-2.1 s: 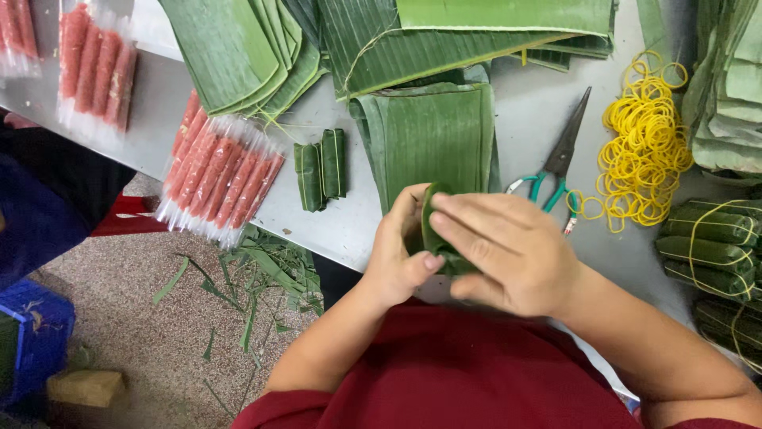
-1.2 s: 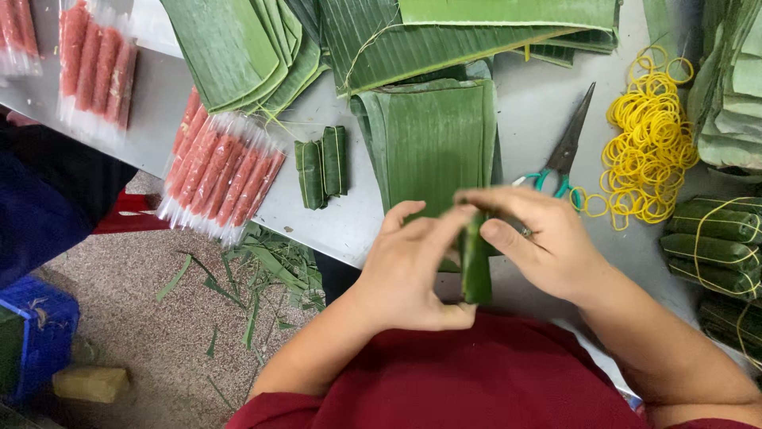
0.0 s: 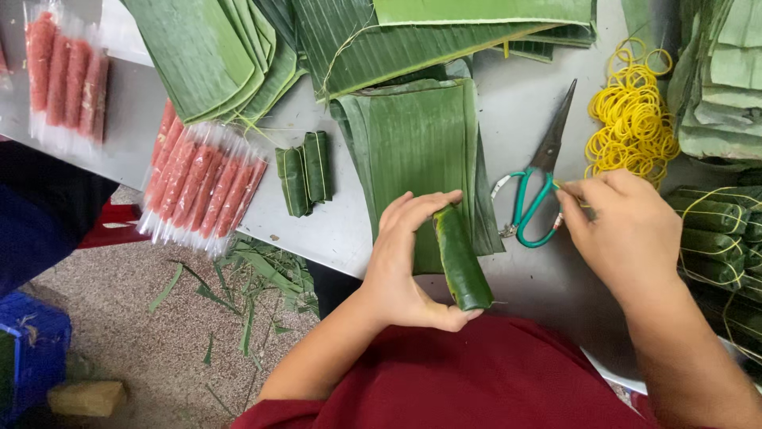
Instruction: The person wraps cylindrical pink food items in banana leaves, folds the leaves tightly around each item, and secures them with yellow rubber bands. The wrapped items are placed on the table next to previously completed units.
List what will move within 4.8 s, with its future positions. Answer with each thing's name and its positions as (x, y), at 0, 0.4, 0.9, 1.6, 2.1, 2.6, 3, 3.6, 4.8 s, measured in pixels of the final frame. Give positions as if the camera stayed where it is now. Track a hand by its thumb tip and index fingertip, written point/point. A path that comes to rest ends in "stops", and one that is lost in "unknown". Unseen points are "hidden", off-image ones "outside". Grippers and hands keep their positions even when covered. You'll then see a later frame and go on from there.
banana leaf parcel: (461, 257) (409, 261) (392, 224) (381, 239) (416, 230) (422, 296) (297, 185) hidden (279, 183)
yellow rubber band: (560, 187) (442, 241) (415, 276) (439, 254) (447, 242) (449, 292) hidden hidden hidden
large light green banana leaf: (483, 11) (483, 11) (483, 11) (483, 11) (483, 11) (483, 11) outside (388, 65) outside
left hand: (471, 307)/(439, 207) (405, 320)/(422, 211) (412, 277)/(385, 183) (411, 260)/(336, 183) (451, 269)/(389, 183) (416, 354)/(436, 237) (336, 234)/(297, 163) (287, 178)/(297, 136) (163, 207)/(151, 176)
right hand: (555, 197)/(561, 190) (457, 250)/(457, 242) (435, 310)/(438, 295) (524, 275)/(470, 269) (447, 271)/(417, 234) (458, 247)/(439, 254) (451, 85)/(453, 65) (450, 160)/(432, 148) outside

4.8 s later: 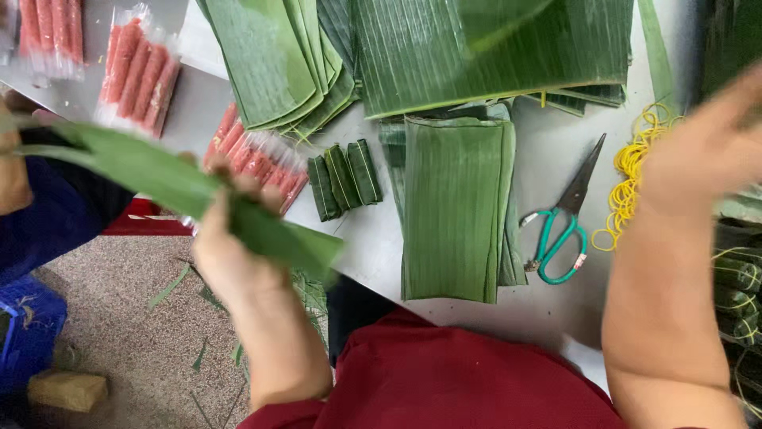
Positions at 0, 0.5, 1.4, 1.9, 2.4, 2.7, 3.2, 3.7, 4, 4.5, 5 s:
large light green banana leaf: (506, 18) (492, 36) (512, 67) stops
banana leaf strip: (196, 193) (374, 168) (436, 313) (508, 201) (461, 191) (462, 193) (465, 192) (465, 192) (469, 190) (463, 187) (463, 180)
pink meat stick in plastic: hidden hidden (280, 202) (280, 202) (280, 202) (287, 191) (411, 245) (459, 247) (459, 241) hidden hidden
left hand: (217, 196)/(208, 166) (389, 225)/(381, 193) (471, 286)/(472, 264) (409, 253)/(394, 239) (363, 227)/(351, 206) (287, 201)/(272, 191) (385, 249)/(383, 229) (428, 248)/(418, 254) (442, 278)/(440, 246) (444, 247)/(442, 230) (444, 235)/(437, 219)
right hand: (705, 56)/(727, 24) (466, 93)/(476, 39) (467, 245)/(480, 231) (556, 225)/(550, 198) (459, 269)/(437, 253) (461, 282)/(440, 252) (460, 270)/(452, 238) (484, 251)/(501, 259) (478, 279)/(478, 249) (471, 257)/(474, 237) (471, 241)/(470, 221)

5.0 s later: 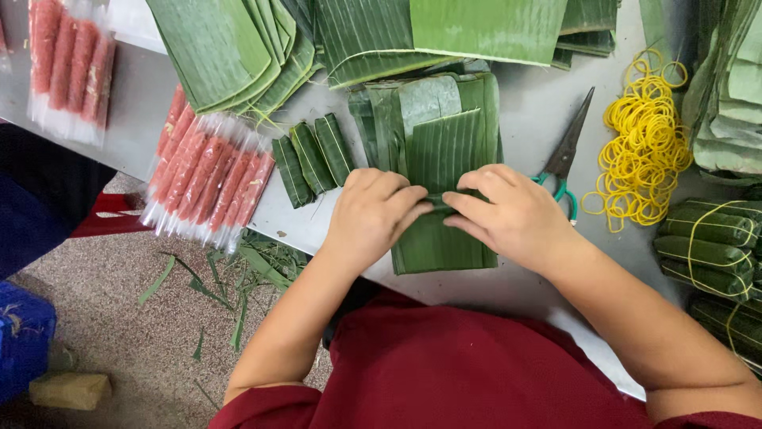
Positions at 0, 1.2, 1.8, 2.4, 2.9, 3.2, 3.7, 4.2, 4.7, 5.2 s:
banana leaf strip: (444, 155) (422, 119) (424, 118) (429, 177) (440, 171) (432, 166) hidden hidden hidden hidden
banana leaf wrapper: (441, 244) (441, 244) (441, 244) (439, 231) (438, 199) (439, 192) (443, 162) (427, 118) (431, 184) (420, 205)
left hand: (426, 215)/(418, 199) (380, 217)/(404, 194) (391, 242)/(421, 218) (425, 235)/(432, 219) (437, 206)/(431, 163) (434, 214)/(432, 188) (435, 183)/(432, 157) (426, 148)/(421, 102) (442, 204)/(430, 145) (438, 219)/(420, 159)
right hand: (454, 220)/(452, 198) (446, 152)/(439, 119) (448, 151)/(439, 120) (458, 251)/(447, 195) (450, 224)/(447, 192) (449, 213)/(449, 188) (455, 184)/(452, 151) (444, 150)/(444, 107) (471, 177)/(460, 120) (438, 262)/(417, 216)

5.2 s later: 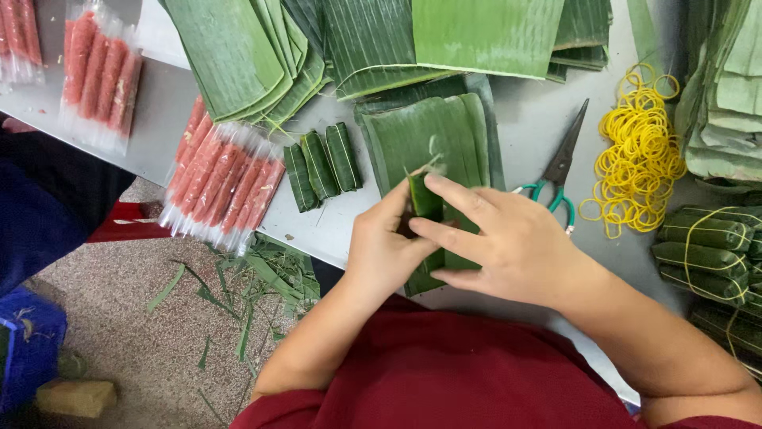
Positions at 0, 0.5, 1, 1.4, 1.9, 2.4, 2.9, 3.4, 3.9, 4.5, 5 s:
banana leaf wrapper: (426, 214) (443, 241) (456, 272) (465, 269) (477, 265) (495, 290) (471, 269) (432, 260) (424, 240) (412, 258) (440, 237)
yellow rubber band: hidden hidden hidden hidden hidden hidden hidden (469, 255) (419, 248) (432, 242) (470, 257)
left hand: (443, 229)/(426, 171) (447, 296)/(435, 199) (439, 272)/(469, 229) (436, 285)/(480, 247) (453, 280)/(478, 226) (493, 326)/(482, 246) (471, 320)/(456, 217) (419, 317)/(451, 215) (430, 293)/(408, 192) (451, 288)/(375, 226) (473, 287)/(422, 193)
right hand: (443, 271)/(423, 225) (460, 299)/(448, 225) (448, 273)/(440, 255) (436, 306)/(429, 266) (493, 242)/(474, 234) (501, 255)/(489, 239) (594, 207)/(607, 200) (493, 236)/(486, 240) (453, 304)/(462, 302) (499, 241)/(466, 201) (467, 288)/(442, 231)

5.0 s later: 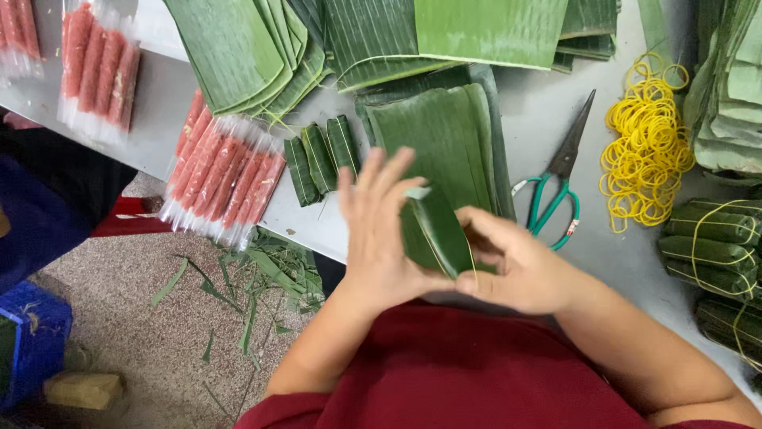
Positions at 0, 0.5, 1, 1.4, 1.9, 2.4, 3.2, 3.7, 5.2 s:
large light green banana leaf: (489, 30) (489, 30) (487, 12) (377, 135) (391, 132) outside (432, 25) stops
banana leaf wrapper: (439, 232) (435, 300) (299, 175) stops
yellow rubber band: (469, 253) (427, 306) hidden hidden hidden hidden hidden hidden hidden
banana leaf strip: hidden hidden hidden hidden hidden (109, 242) (434, 233) (424, 289) (433, 179)
pink meat stick in plastic: hidden hidden hidden hidden hidden hidden (256, 200) (256, 200) (278, 189)
left hand: (473, 282)/(420, 188) (424, 334)/(434, 232) (322, 212)/(293, 159) (326, 173)/(346, 136) (357, 174)/(369, 155) (93, 236)/(64, 214) (389, 193)/(426, 192) (457, 279)/(449, 257) (284, 203)/(270, 199)
right hand: (467, 283)/(441, 226) (490, 237)/(471, 240) (538, 44)/(534, 5) (492, 223)/(460, 215) (469, 192)/(468, 175) outside (462, 228)/(421, 199) (442, 239)/(461, 229) (451, 279)/(421, 249)

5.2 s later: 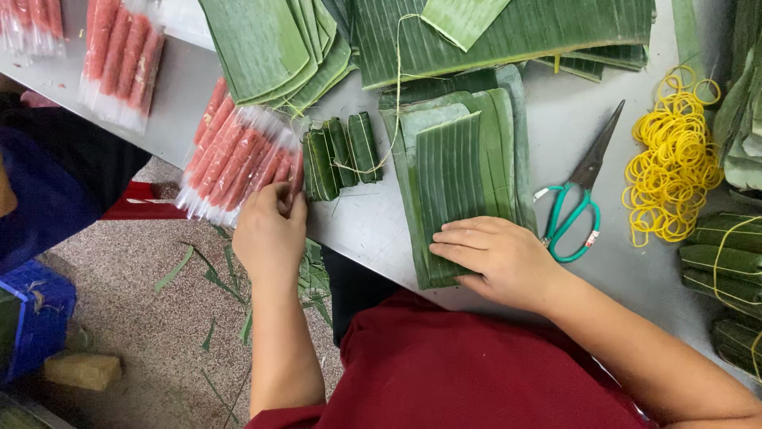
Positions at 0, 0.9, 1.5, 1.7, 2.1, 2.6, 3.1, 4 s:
banana leaf strip: (450, 179) (449, 178) (452, 172) (452, 172) (452, 172) (450, 175) (445, 168) (426, 133)
pink meat stick in plastic: hidden (253, 180) (439, 234) (452, 240) (459, 236) hidden hidden hidden
pink meat stick in plastic: (294, 179) (292, 194) stops
left hand: (298, 193)/(284, 189) (260, 193)/(239, 174) (399, 232)/(414, 226) (412, 236)/(421, 251) (445, 247)/(435, 234) (444, 253)/(443, 227) (442, 232)/(435, 215) (433, 190)/(427, 169)
right hand: (462, 280)/(434, 249) (458, 283)/(433, 249) (483, 247)/(476, 249) (496, 236)/(503, 251) (475, 251)/(482, 238) (475, 246)/(467, 231) (467, 237)/(462, 216) (461, 177)/(442, 150)

